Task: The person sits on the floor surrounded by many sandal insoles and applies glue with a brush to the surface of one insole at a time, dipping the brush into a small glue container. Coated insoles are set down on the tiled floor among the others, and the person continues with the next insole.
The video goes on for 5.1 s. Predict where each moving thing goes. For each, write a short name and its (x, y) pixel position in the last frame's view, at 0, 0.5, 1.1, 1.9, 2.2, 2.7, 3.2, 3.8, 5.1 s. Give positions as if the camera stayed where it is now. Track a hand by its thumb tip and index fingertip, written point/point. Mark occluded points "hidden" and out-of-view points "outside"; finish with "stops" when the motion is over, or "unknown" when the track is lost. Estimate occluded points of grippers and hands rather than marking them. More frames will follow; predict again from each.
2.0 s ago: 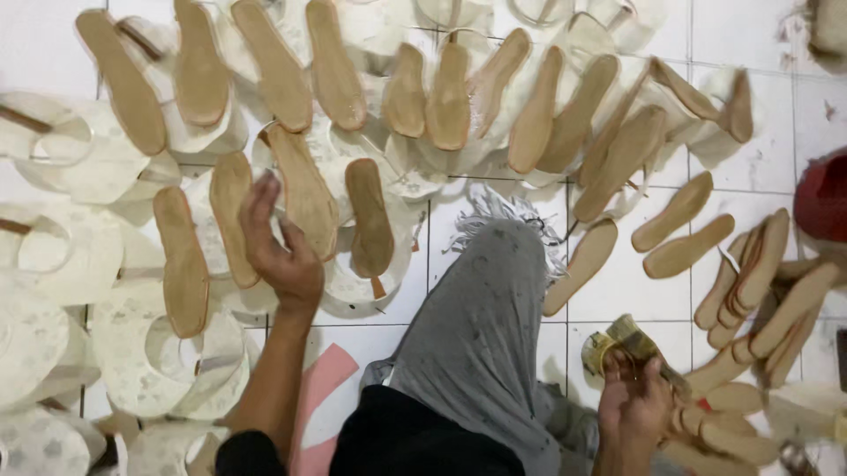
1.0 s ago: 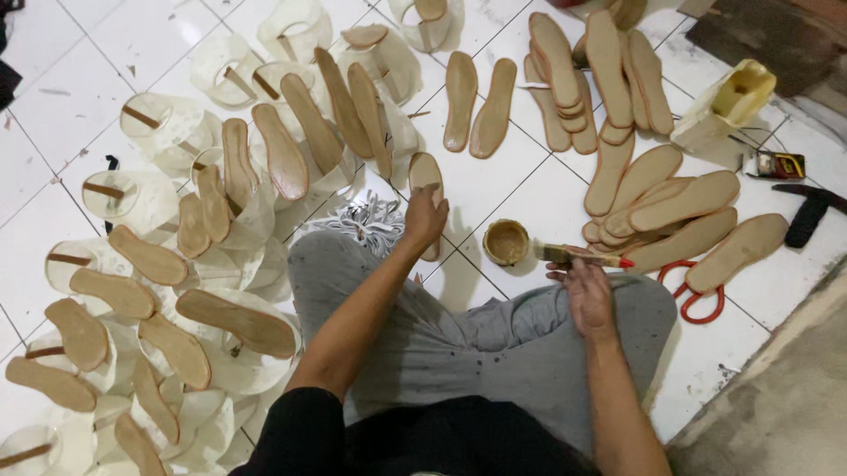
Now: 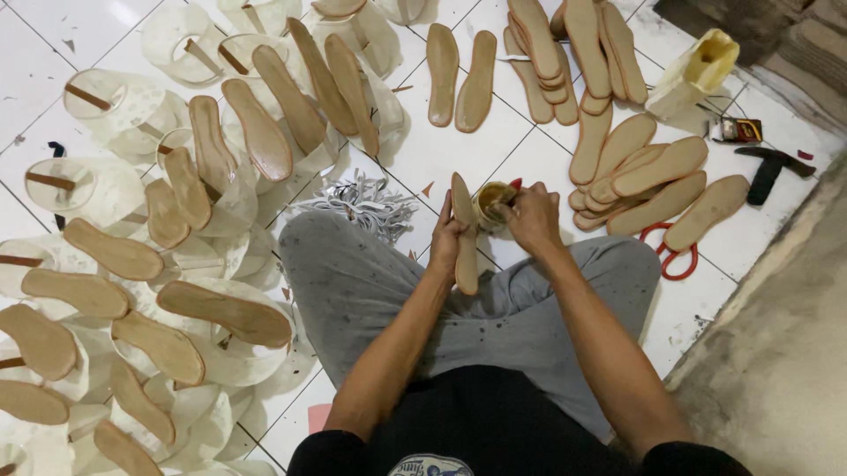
glue brush with red-tipped handle: (506, 194) (588, 174) (522, 225) (549, 171) (487, 195) (522, 203) (539, 201) (473, 327) (540, 265)
tan sandal insole: (463, 234) (426, 272) (454, 266) (390, 248) (308, 266) (412, 281) (438, 281) (430, 243) (363, 217)
left hand: (464, 226)/(451, 188) (416, 257)/(422, 216) (423, 235)/(458, 203) (351, 220)/(393, 201) (269, 299)/(322, 238) (371, 265)/(408, 231) (418, 280)/(453, 228) (395, 234)/(417, 237) (334, 209)/(335, 166)
right hand: (496, 207)/(505, 202) (562, 180)/(564, 167) (498, 235)/(493, 221) (530, 178)/(528, 174) (483, 201)/(490, 193) (507, 210)/(510, 204) (512, 207)/(509, 195) (448, 330)/(443, 314) (508, 277)/(502, 263)

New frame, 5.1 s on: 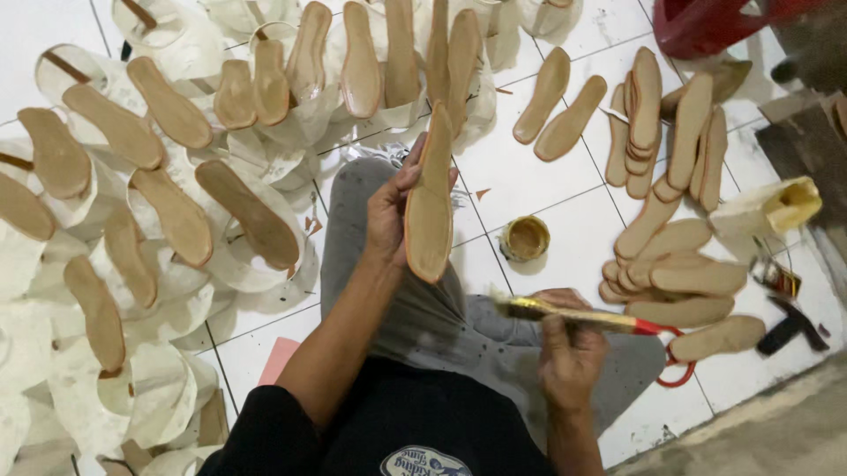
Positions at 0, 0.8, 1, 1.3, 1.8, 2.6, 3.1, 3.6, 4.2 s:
glue brush with red-tipped handle: (580, 316) (603, 250) (600, 237) (590, 236) (562, 218) (595, 278) (577, 291) (569, 283) (578, 283)
tan sandal insole: (431, 193) (212, 192) (199, 184) (127, 178) outside outside hidden hidden hidden
left hand: (414, 173)/(429, 134) (144, 216)/(191, 181) (142, 200)/(177, 171) (86, 205)/(101, 174) outside (485, 236)/(499, 226) (462, 229)/(468, 217) (462, 228)/(466, 217) (469, 229)/(473, 216)
right hand: (544, 313)/(544, 297) (605, 248)/(592, 236) (603, 234)/(587, 229) (601, 227)/(590, 225) (578, 205)/(563, 207) (614, 264)/(608, 257) (574, 286)/(569, 277) (564, 278)/(554, 273) (575, 275)/(564, 271)

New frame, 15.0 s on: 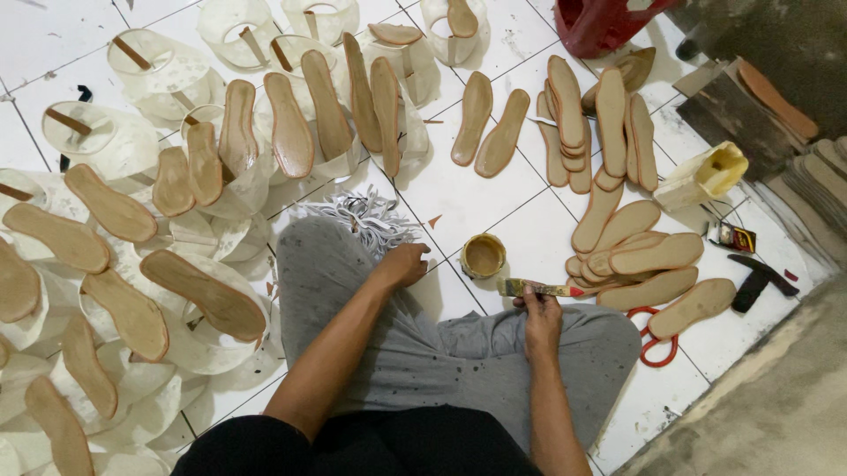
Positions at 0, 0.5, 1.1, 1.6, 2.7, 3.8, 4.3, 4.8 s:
bundle of white and grey strips: (364, 218) (364, 218) (376, 216) (387, 215) (402, 200) (422, 192) (422, 212) (420, 216)
left hand: (427, 262)/(430, 249) (427, 258)/(431, 243) (389, 197)/(348, 183) (396, 203)/(346, 186) (399, 193)/(390, 176) (414, 194)/(409, 182) (416, 200)/(418, 184) (417, 215)/(414, 204)
right hand: (528, 288)/(524, 286) (529, 284)/(524, 282) (527, 273)/(521, 272) (526, 269)/(518, 269) (530, 283)/(526, 281) (536, 284)/(539, 273) (535, 286)/(537, 274) (548, 293)/(539, 271)

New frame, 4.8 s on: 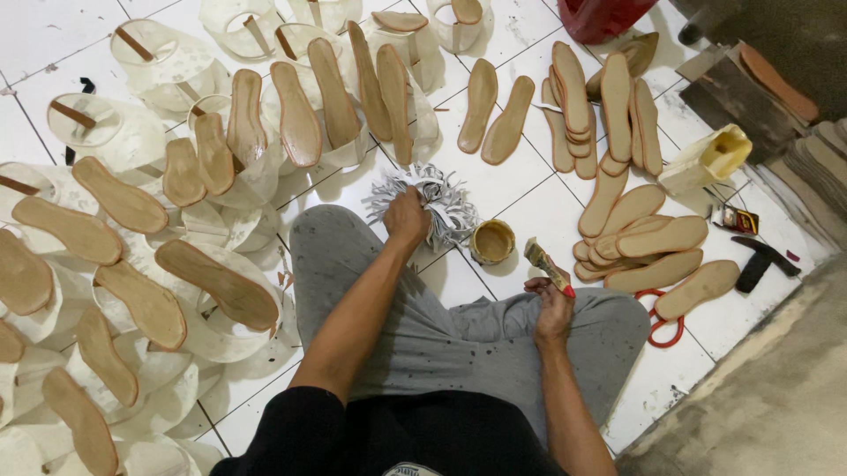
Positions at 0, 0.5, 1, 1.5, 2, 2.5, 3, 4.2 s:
glue brush with red-tipped handle: (549, 267) (540, 266) (501, 253) stops
red-handled scissors: (663, 315) (663, 315) (663, 315) (663, 315) (671, 304) (683, 320) (699, 336) (442, 253)
tan sandal insole: (697, 290) (697, 290) (697, 290) (697, 290) (697, 290) (704, 301) (707, 320) (707, 320)
left hand: (424, 203)/(421, 193) (428, 191)/(422, 191) (429, 197)/(420, 197) (421, 208)/(405, 200) (427, 199)/(409, 200) (424, 189)/(422, 203) (426, 186)/(418, 192) (431, 198)/(418, 189)
right hand: (556, 278)/(546, 257) (558, 261)/(538, 251) (488, 252)/(505, 238) (537, 252)/(562, 240) (641, 288)/(695, 296) (658, 327)/(722, 327) (649, 327)/(665, 324) (438, 229)/(431, 266)

